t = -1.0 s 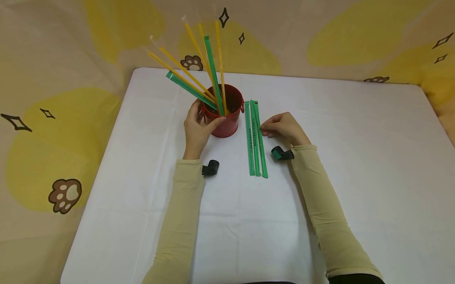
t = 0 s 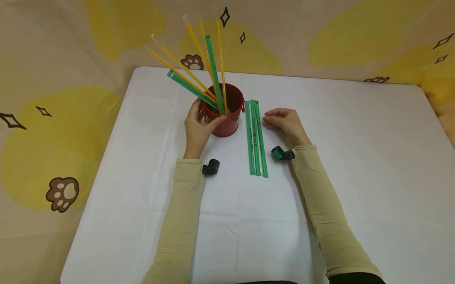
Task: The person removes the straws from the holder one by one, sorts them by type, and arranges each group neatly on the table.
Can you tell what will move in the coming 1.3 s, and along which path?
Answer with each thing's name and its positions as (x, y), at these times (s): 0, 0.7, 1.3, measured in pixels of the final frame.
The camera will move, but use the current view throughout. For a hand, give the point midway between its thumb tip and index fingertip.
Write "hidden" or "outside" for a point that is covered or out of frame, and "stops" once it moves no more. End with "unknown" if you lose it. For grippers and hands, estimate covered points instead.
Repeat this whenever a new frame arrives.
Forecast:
right hand: (262, 116) (248, 92) (228, 82)

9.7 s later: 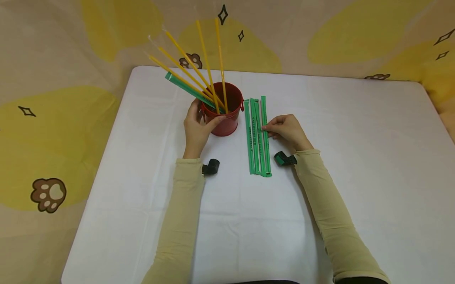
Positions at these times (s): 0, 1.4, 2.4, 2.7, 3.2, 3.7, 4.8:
right hand: (263, 128) (263, 129) (263, 127) (261, 124) (252, 115) (229, 106) (199, 95)

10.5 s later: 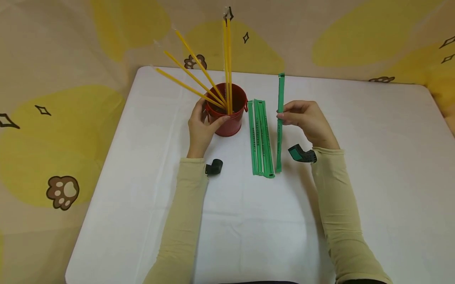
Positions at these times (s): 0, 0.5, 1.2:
green wrapped straw: (280, 123) (277, 128) (275, 136)
right hand: (277, 114) (274, 119) (272, 124)

